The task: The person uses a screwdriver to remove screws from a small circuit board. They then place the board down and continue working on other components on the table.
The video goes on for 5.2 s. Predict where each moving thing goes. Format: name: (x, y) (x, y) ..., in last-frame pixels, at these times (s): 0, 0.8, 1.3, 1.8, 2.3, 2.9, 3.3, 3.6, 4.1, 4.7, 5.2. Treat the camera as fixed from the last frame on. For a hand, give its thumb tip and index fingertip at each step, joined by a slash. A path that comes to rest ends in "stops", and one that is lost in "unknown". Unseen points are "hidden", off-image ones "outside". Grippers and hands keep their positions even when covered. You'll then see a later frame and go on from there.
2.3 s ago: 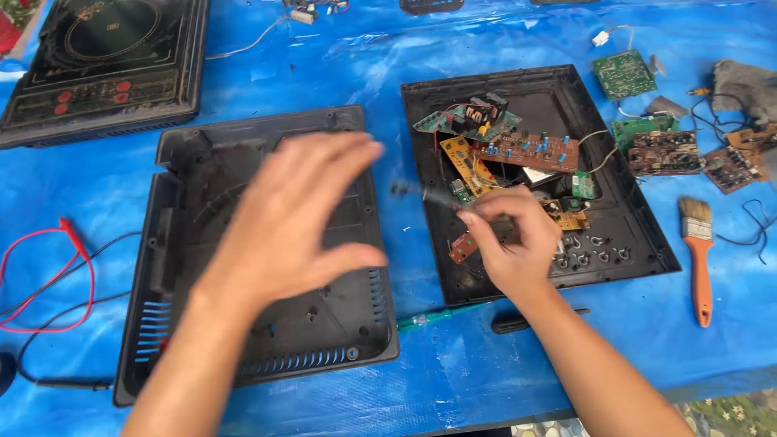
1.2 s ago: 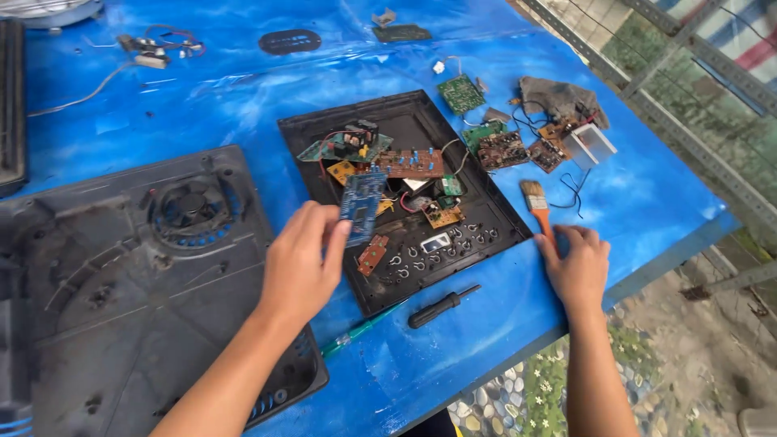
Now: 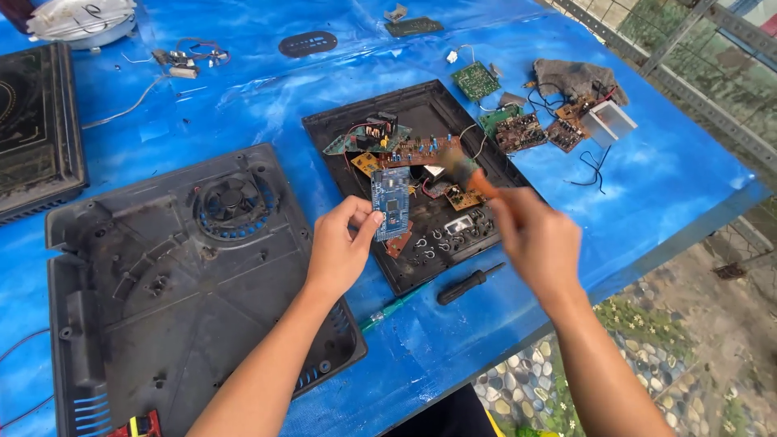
blue circuit board: (391, 203) (390, 192) (389, 193) (403, 203) (403, 202) (378, 189) (395, 206) (409, 216) (574, 265) (530, 249) (530, 249)
paintbrush with orange handle: (482, 183) (452, 221) (444, 235) (465, 226) (487, 224) (559, 194) (567, 214) stops
left hand: (377, 214)/(376, 221) (383, 213)/(386, 217) (382, 213)/(384, 216) (393, 220)/(396, 223) (391, 217)/(392, 220) (371, 200)/(371, 206) (385, 211)/(387, 220) (398, 224)/(399, 229) (395, 217)/(368, 246) (381, 208)/(385, 236) (375, 215)/(384, 216)
right hand: (497, 204)/(495, 200) (475, 241)/(467, 235) (471, 248)/(460, 239) (496, 240)/(485, 232) (516, 248)/(509, 233) (527, 208)/(536, 192) (419, 214)/(413, 204) (430, 221)/(424, 221) (596, 272)/(591, 272) (498, 213)/(506, 218) (451, 211)/(484, 170)

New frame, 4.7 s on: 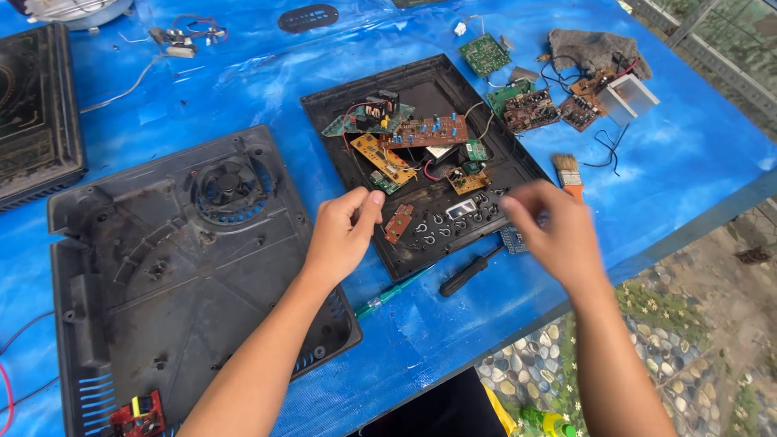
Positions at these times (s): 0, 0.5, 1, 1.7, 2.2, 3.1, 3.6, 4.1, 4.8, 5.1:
small yellow-brown circuit board with capacitors: (469, 181) (468, 183) (387, 177) (372, 172) (392, 168) (381, 195) (392, 203) (405, 264) (424, 349) (421, 334)
green screwdriver: (386, 296) (386, 296) (386, 296) (386, 296) (386, 296) (386, 296) (375, 323) (429, 378) (560, 369) (554, 313)
left hand: (376, 195)/(380, 223) (370, 201)/(379, 203) (384, 196)/(364, 167) (371, 191)/(357, 159) (382, 195)/(373, 164) (385, 212)/(372, 190) (392, 219)/(377, 200) (410, 289)/(391, 283) (440, 381)/(405, 332) (437, 353)/(399, 313)
right hand: (499, 200)/(508, 205) (452, 197)/(487, 154) (387, 199)/(400, 148) (397, 174)/(399, 152) (415, 166)/(418, 149) (437, 219)/(429, 205) (392, 319)/(387, 316) (393, 374)/(380, 347) (610, 427)/(566, 390) (603, 280)/(570, 309)

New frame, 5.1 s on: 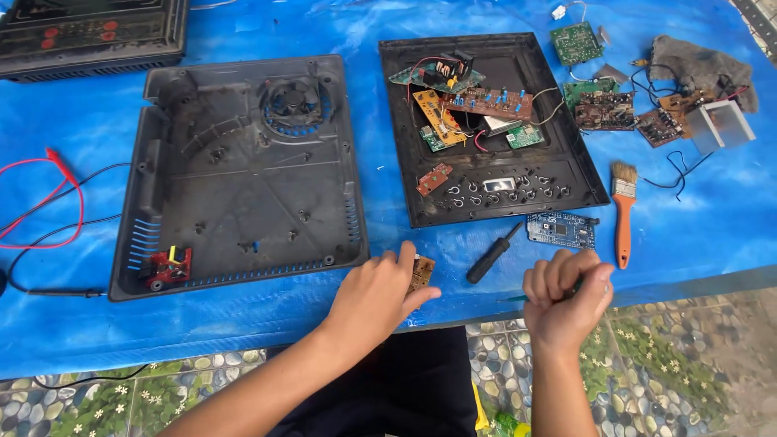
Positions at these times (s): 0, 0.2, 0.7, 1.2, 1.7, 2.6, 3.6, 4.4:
green screwdriver: (552, 291) (554, 274) (483, 246) (460, 245) (455, 245) (452, 244) (454, 247) (463, 246)
left hand: (429, 293)/(407, 250) (434, 314)/(417, 245) (430, 307)/(414, 252) stops
right hand: (610, 264)/(568, 287) (620, 266)/(559, 273) (517, 216)/(488, 252) (497, 203)/(469, 238) (485, 197)/(469, 242) (485, 196)/(473, 241) (487, 201)/(476, 244) (524, 222)/(499, 258)

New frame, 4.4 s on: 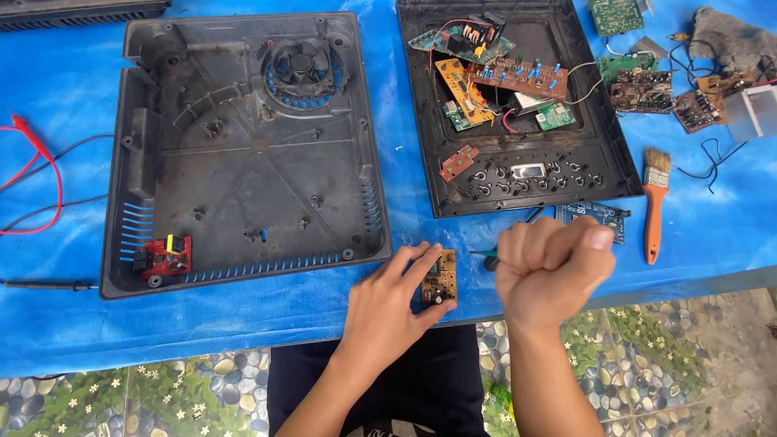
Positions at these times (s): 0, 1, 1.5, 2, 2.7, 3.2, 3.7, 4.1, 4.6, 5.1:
green screwdriver: (510, 251) (493, 242) (507, 247) (502, 231) (518, 223) (512, 227) (497, 232) (496, 234) (503, 235) (505, 238)
right hand: (598, 234)/(553, 267) (541, 203)/(522, 243) (590, 222)/(545, 253) (538, 195)/(510, 241) (568, 183)/(538, 222) (558, 187)/(528, 227) (527, 194)/(502, 238) (530, 195)/(501, 238) (542, 200)/(509, 241) (549, 202)/(515, 244)

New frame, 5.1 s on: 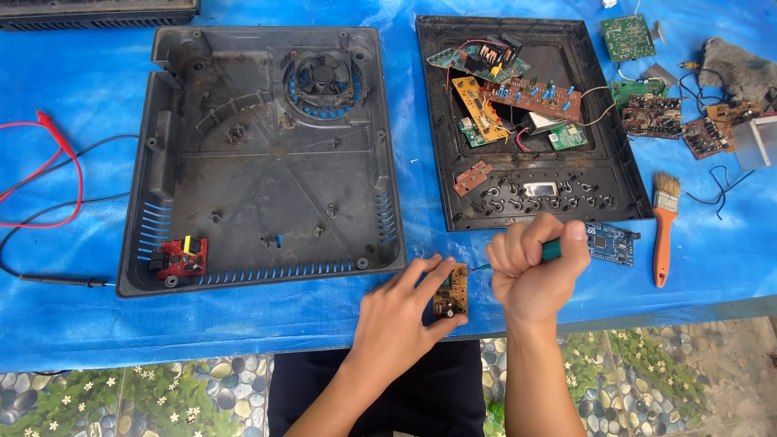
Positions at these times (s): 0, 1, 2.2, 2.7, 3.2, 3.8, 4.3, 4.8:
green screwdriver: (524, 256) (511, 258) (502, 262) (513, 262) (513, 264) (544, 267) (527, 262) (539, 264)
left hand: (467, 318)/(451, 259) (467, 317)/(453, 258) (463, 329)/(455, 264) (464, 332)/(452, 265) (464, 337)/(456, 268) (470, 326)/(454, 266) (462, 331)/(458, 274) (460, 332)/(456, 275)
right hand: (571, 223)/(533, 262) (549, 227)/(516, 263) (535, 220)/(508, 264) (563, 224)/(523, 262) (560, 224)/(522, 266) (598, 235)/(548, 270) (583, 222)/(535, 264) (606, 229)/(547, 266)

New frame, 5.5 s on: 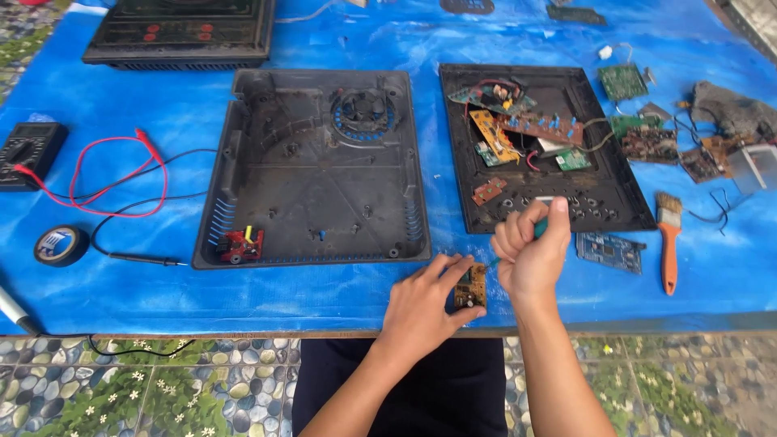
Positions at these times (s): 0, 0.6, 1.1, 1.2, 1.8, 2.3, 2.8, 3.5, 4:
green screwdriver: (524, 240) (539, 245) (520, 244) (507, 252) (551, 255) (517, 253) (500, 261) (534, 256) (520, 256)
right hand: (564, 198)/(532, 242) (584, 211)/(550, 247) (557, 212)/(526, 250) (531, 231)/(505, 260) (609, 232)/(566, 257) (551, 222)/(519, 261) (516, 235)/(496, 265) (582, 231)/(544, 260) (553, 226)/(524, 263)

